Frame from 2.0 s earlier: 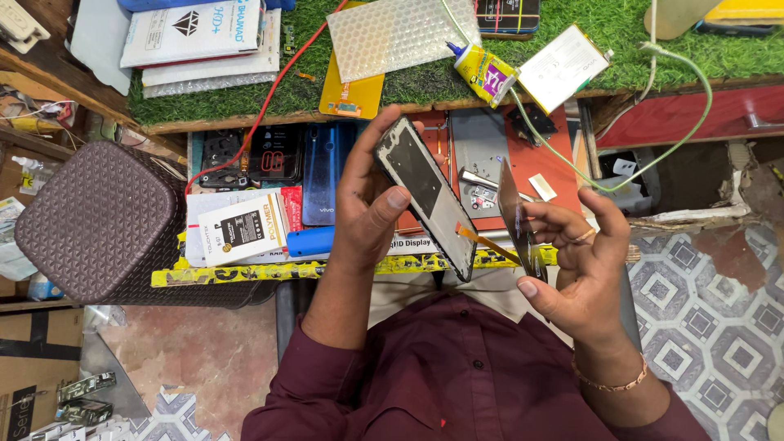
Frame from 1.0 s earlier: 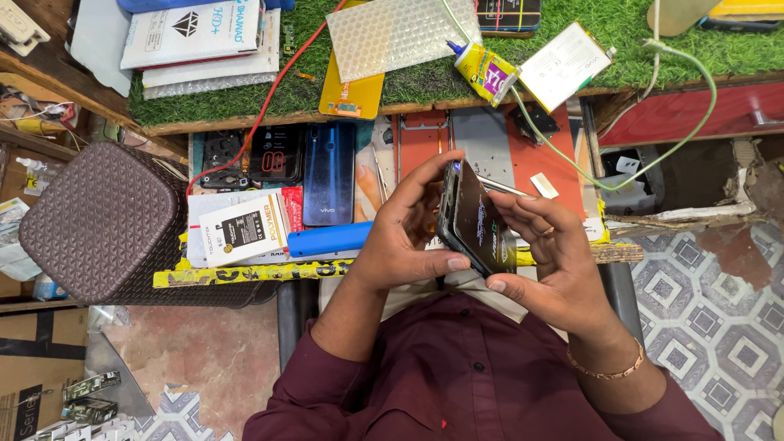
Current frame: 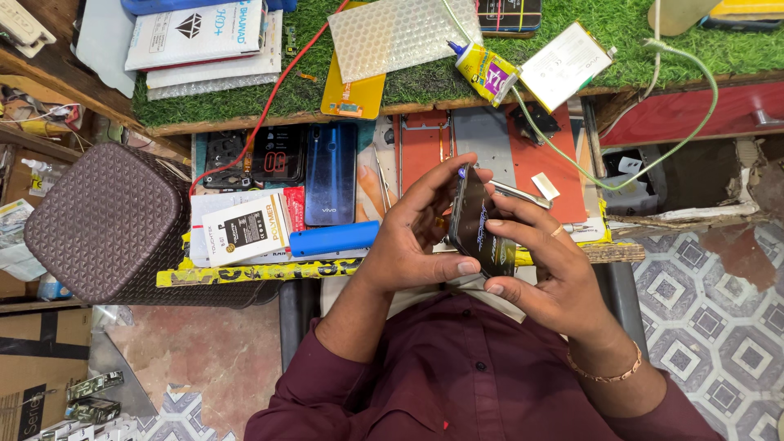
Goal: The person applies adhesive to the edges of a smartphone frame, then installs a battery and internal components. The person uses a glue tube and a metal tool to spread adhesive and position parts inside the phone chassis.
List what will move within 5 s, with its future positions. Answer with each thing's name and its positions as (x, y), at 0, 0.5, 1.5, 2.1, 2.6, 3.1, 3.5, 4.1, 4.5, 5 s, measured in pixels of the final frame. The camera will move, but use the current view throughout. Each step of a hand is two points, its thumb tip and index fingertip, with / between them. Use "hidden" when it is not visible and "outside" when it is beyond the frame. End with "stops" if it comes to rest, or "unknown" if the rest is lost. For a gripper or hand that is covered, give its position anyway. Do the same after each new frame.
smartphone chassis: (461, 220) (454, 220) (464, 236) (431, 196) (423, 191) (428, 200) (444, 199) (479, 175) (448, 190) (464, 187)
black phone display panel: (488, 228) (481, 228) (473, 232) (437, 184) (431, 182) (435, 191) (451, 189) hidden hidden hidden
left hand: (475, 270)/(467, 158) (469, 259)/(461, 155) (445, 205)/(463, 155) (395, 157)/(409, 131) (381, 153)/(400, 125) (387, 158)/(411, 127) (412, 155)/(423, 128) (376, 149)/(418, 137) (369, 166)/(449, 125) (413, 199)/(480, 168)
right hand: (487, 292)/(489, 228) (486, 285)/(482, 229) (474, 245)/(461, 196) (494, 235)/(473, 198) (490, 305)/(476, 309) (494, 305)/(487, 293) (543, 332)/(516, 323) (519, 213)/(514, 192) (496, 218)/(481, 201) (465, 226)/(484, 201)

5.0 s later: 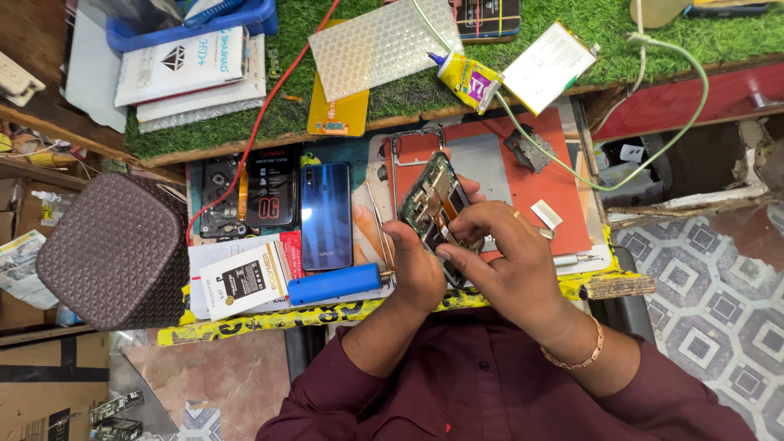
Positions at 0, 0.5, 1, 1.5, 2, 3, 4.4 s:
smartphone chassis: (439, 214) (437, 223) (434, 224) (433, 227) (442, 239) (469, 253) (482, 250)
left hand: (383, 236)/(457, 190) (376, 230)/(442, 171) (379, 233)/(450, 180) (384, 230)/(456, 191) (389, 232)/(451, 188) (416, 198)/(481, 195) (481, 245)/(480, 212)
right hand: (444, 254)/(461, 227) (441, 256)/(446, 216) (440, 254)/(440, 217) (446, 255)/(442, 223) (454, 241)/(442, 229) (460, 256)/(482, 173) (477, 232)/(492, 169)

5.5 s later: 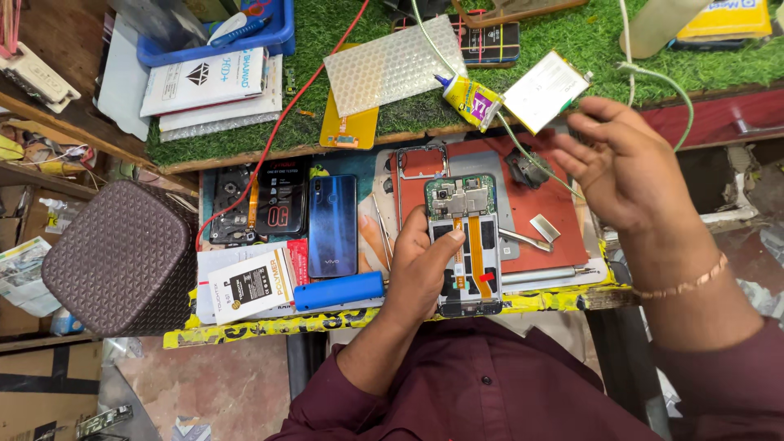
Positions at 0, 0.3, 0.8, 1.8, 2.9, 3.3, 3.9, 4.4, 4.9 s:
smartphone chassis: (464, 245) (460, 237) (456, 233) (464, 231) (480, 241) (477, 243) (441, 240) (406, 236) (387, 231)
white phone battery: (545, 92) (561, 90) (542, 185) (471, 256) (484, 270) (479, 271) (444, 261) (414, 251) (393, 244)
gray hollow phone frame: (420, 174) (420, 174) (420, 174) (420, 174) (420, 174) (420, 174) (420, 174) (420, 174) (423, 200)
black motherboard cover plate: (528, 168) (528, 168) (528, 168) (528, 168) (528, 168) (528, 168) (519, 165) (512, 190) (517, 194)
left hand: (458, 233)/(458, 215) (454, 223)/(456, 206) (450, 218)/(454, 197) (430, 211)/(459, 200) (487, 249)/(478, 217) (484, 248)/(475, 216) (443, 233)/(435, 200) (385, 212)/(406, 187) (321, 202)/(380, 175)
right hand: (588, 119)/(584, 97) (595, 103)/(579, 98) (556, 212)/(545, 154) (492, 250)/(494, 213) (508, 223)/(502, 201) (500, 220)/(496, 206) (522, 196)/(533, 156) (536, 187)/(536, 175) (466, 248)/(459, 231)

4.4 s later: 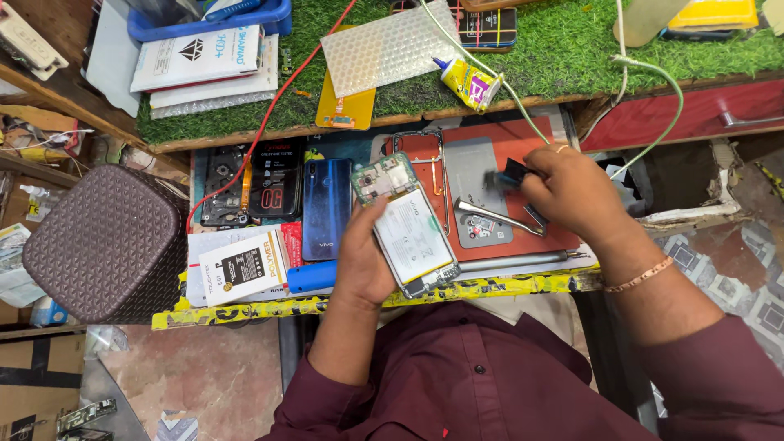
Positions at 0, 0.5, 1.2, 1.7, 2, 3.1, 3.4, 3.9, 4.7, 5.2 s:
smartphone chassis: (403, 223) (384, 218) (409, 218) (449, 211) (464, 207) (459, 212) (455, 215) (458, 218) (458, 214) (450, 236)
white phone battery: (412, 236) (391, 229) (417, 229) (458, 223) (474, 219) (474, 232) (473, 235) (474, 237) (470, 227) (458, 248)
gray hollow phone frame: (423, 172) (423, 183) (491, 165) (454, 211) (472, 205) (477, 204) (481, 203) (484, 203) (466, 204) (450, 232)
left hand: (382, 199)/(403, 175) (318, 188)/(377, 162) (345, 188)/(400, 159) (373, 191)/(430, 150) (399, 195)/(460, 163) (411, 194)/(465, 168) (405, 194)/(450, 162) (410, 196)/(449, 161) (408, 196)/(459, 173) (386, 188)/(460, 177)
right hand: (531, 178)/(530, 166) (462, 237)/(455, 220) (557, 230)/(543, 226) (518, 255)/(537, 239) (452, 261)/(460, 217) (453, 251)/(454, 207) (460, 243)/(458, 207) (464, 239)/(455, 208) (446, 247)/(463, 210) (524, 181)/(520, 167)

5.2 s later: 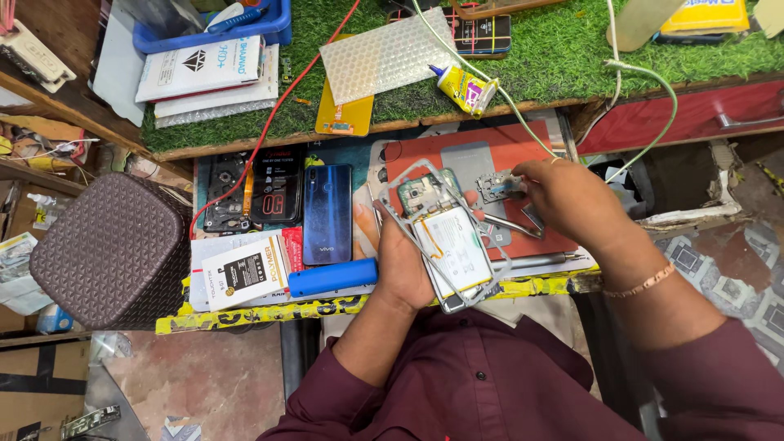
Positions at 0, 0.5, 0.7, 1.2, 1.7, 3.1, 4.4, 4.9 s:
smartphone chassis: (446, 239) (453, 245) (455, 246) (463, 252) (465, 259) (478, 306) (484, 308) (479, 295)
white phone battery: (453, 251) (458, 257) (460, 258) (465, 267) (467, 275) (480, 328) (482, 327) (479, 315)
gray hollow phone frame: (442, 235) (453, 239) (455, 240) (464, 248) (469, 255) (483, 307) (486, 307) (481, 293)
black motherboard cover plate: (501, 186) (511, 182) (521, 171) (541, 172) (538, 171) (486, 259) (495, 258) (485, 246)
left hand: (382, 193)/(454, 181) (380, 195)/(480, 202) (384, 195)/(479, 200) (393, 196)/(483, 198) (403, 199)/(487, 206) (448, 243)/(518, 258) (466, 245)/(500, 262) (451, 235)/(490, 248)
right hand: (519, 184)/(515, 170) (529, 179)/(528, 164) (548, 165)/(538, 148) (565, 163)/(579, 136) (560, 169)/(569, 146) (523, 262)/(518, 246) (497, 277)/(489, 240) (497, 264)/(482, 228)

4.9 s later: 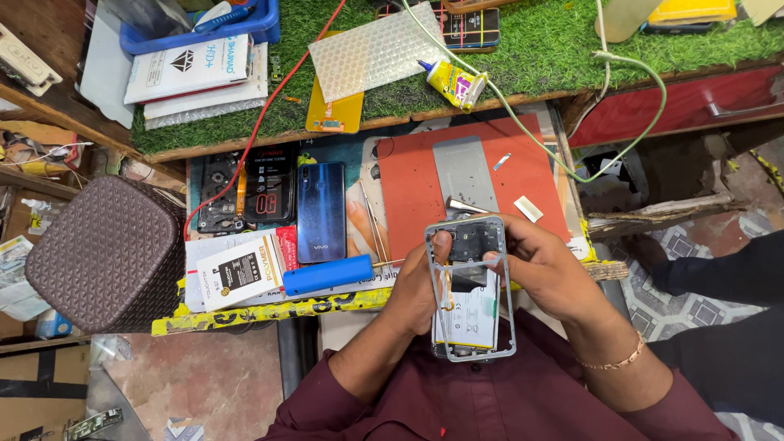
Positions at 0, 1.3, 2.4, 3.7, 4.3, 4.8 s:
smartphone chassis: (468, 292) (457, 283) (456, 275) (477, 291) (481, 303) (477, 307)
white phone battery: (469, 311) (460, 298) (459, 288) (476, 309) (477, 325) (473, 324)
gray hollow phone frame: (470, 289) (457, 283) (458, 275) (477, 291) (481, 303) (477, 307)
black motherboard cover plate: (472, 241) (451, 234) (444, 222) (481, 240) (499, 267) (495, 274)
left hand: (438, 232)/(479, 244) (416, 224)/(466, 222) (406, 216)/(462, 212) (448, 229)/(508, 245) (472, 250)/(520, 259) (478, 260)/(511, 260)
right hand: (486, 259)/(470, 225) (488, 221)/(473, 202) (495, 231)/(487, 207) (503, 215)/(498, 235) (483, 235)/(482, 247) (480, 249)/(476, 237)

